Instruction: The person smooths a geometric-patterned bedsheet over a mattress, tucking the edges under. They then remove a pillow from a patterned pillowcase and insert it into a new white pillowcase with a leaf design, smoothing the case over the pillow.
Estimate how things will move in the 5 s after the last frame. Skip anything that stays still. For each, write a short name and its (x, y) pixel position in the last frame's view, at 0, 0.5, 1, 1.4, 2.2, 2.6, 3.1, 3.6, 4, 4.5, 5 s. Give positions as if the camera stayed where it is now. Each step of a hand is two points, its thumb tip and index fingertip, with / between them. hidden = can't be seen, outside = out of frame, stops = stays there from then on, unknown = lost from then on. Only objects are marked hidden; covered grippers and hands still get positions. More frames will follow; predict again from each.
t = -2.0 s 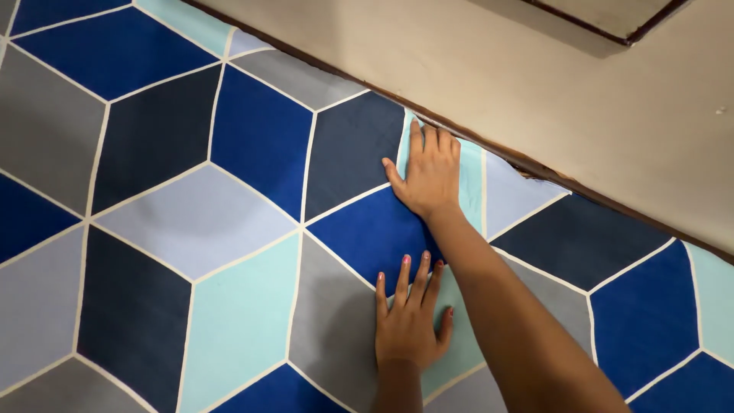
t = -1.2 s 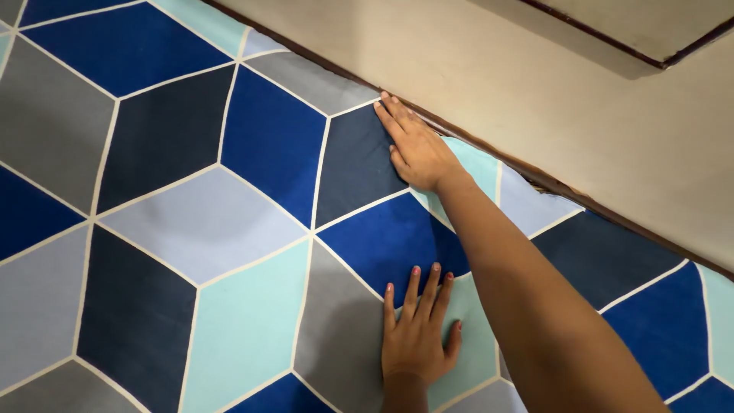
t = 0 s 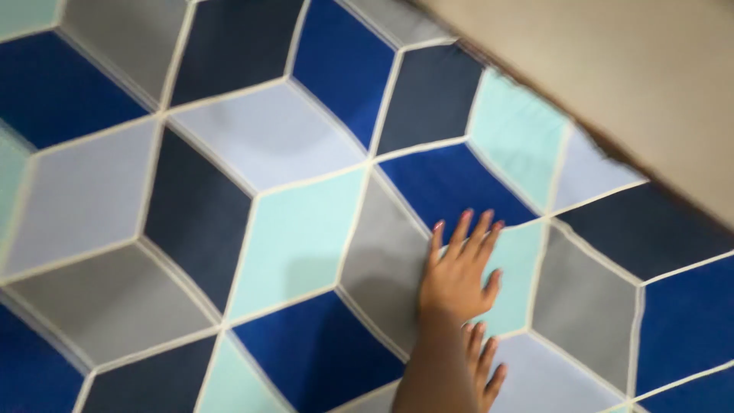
blue geometric-patterned bedsheet: (321, 229) (264, 296) (225, 314) (228, 305) outside outside outside outside outside outside outside
left hand: (498, 270)/(498, 223) (365, 289)/(368, 244) (176, 329)/(167, 281) (172, 328)/(158, 279) outside outside outside outside outside outside outside
right hand: (451, 339)/(478, 313) (432, 358)/(472, 327) (435, 357)/(474, 325) (437, 354)/(476, 325) outside outside outside outside outside outside outside

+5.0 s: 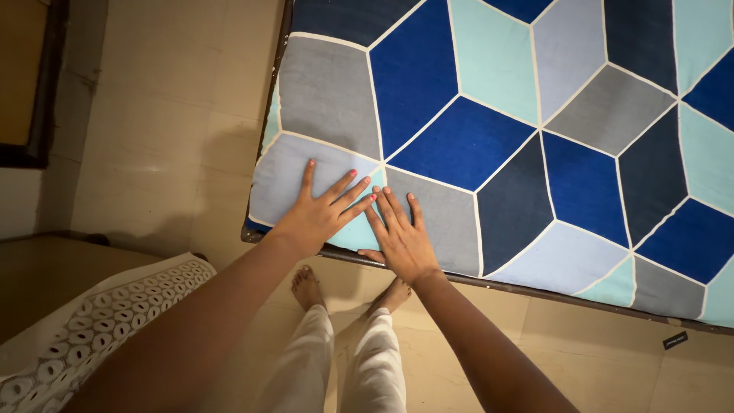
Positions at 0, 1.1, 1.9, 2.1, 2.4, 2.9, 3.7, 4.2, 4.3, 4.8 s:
blue geometric-patterned bedsheet: (539, 138) (531, 135) (544, 145) (550, 153) (551, 150) (564, 159) (560, 155) (574, 152) (573, 150) (523, 132)
left hand: (327, 222)/(372, 192) (303, 251)/(337, 228) (302, 251)/(292, 243) (294, 240)/(281, 246) (358, 283)/(361, 277) (385, 278)/(393, 255) (469, 272)/(459, 270) (396, 277)/(401, 261) (356, 277)/(364, 256) (275, 257)/(276, 241)
right hand: (361, 252)/(369, 200) (366, 286)/(348, 248) (379, 274)/(382, 256) (403, 279)/(412, 265) (417, 280)/(419, 269) (470, 284)/(471, 278) (518, 290)/(511, 276) (464, 287)/(456, 273) (432, 281)/(420, 263) (342, 264)/(332, 249)

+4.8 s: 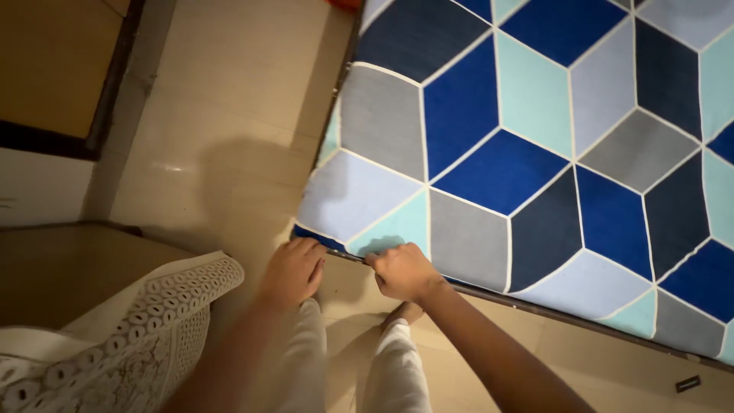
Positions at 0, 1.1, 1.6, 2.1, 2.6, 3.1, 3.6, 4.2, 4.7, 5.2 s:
blue geometric-patterned bedsheet: (562, 166) (478, 119) (491, 109) (508, 77) (517, 34) (524, 7) outside outside outside outside
left hand: (319, 260)/(321, 245) (314, 245)/(307, 219) (330, 227)/(322, 216) (357, 194)/(334, 172) (371, 175)/(332, 165) (371, 133)/(344, 112) (363, 104)/(356, 69) (381, 34)/(375, 26) (395, 18)/(382, 5) outside
right hand: (381, 272)/(371, 257) (322, 222)/(303, 215) (321, 215)/(318, 210) (337, 169)/(334, 162) (350, 109)/(344, 102) (367, 72)/(366, 64) (374, 36)/(379, 25) outside outside outside

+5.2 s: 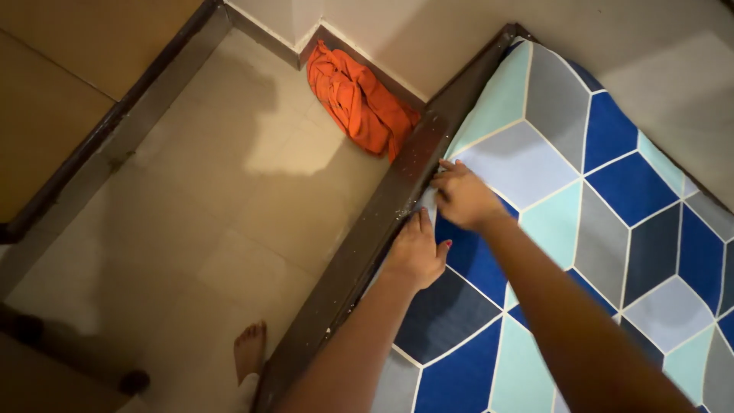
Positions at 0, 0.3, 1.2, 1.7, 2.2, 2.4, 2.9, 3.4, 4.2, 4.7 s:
blue geometric-patterned bedsheet: (573, 281) (568, 269) (570, 260) (584, 308) (606, 387) (607, 405) (630, 372) stops
left hand: (446, 242)/(419, 208) (444, 238)/(426, 204) (451, 211)/(451, 180) (387, 305)/(394, 266) (385, 406)/(400, 369) (417, 402)/(442, 369) outside unknown
right hand: (440, 194)/(437, 181) (457, 154)/(458, 139) (455, 150)/(472, 120) (392, 271)/(410, 237) (408, 403)/(416, 356) (449, 379)/(479, 348) outside unknown

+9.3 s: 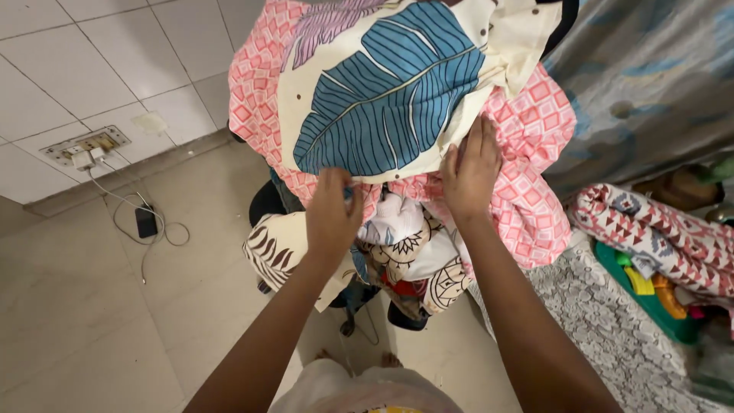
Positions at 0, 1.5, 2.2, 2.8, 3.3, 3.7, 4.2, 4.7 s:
white pillowcase with brown and blue leaves: (292, 255) (345, 265) (363, 236) (364, 243) (386, 271) (357, 251) (350, 250) (363, 263)
white pillowcase with large blue leaf: (396, 89) (384, 57) (370, 17) (362, 68) (367, 76) stops
pink diamond-patterned cloth: (493, 172) (360, 155) (357, 112) (356, 151) (281, 76) stops
pillow in multicolored patterned case: (411, 255) (440, 240) (478, 219) (607, 244) (531, 195) (495, 182) (476, 190) (501, 239)
left hand: (364, 189)/(349, 181) (446, 148)/(482, 143) (437, 110)/(471, 91) (448, 145)/(462, 125) (469, 151)/(480, 138) (444, 100)/(449, 106) (447, 134)/(438, 144) (517, 212)/(517, 204)
right hand: (452, 148)/(478, 116) (459, 217)/(457, 218) (518, 224)/(520, 217) outside (504, 151)/(511, 158) (422, 122)/(468, 92) (427, 138)/(504, 112) (477, 218)/(616, 235)

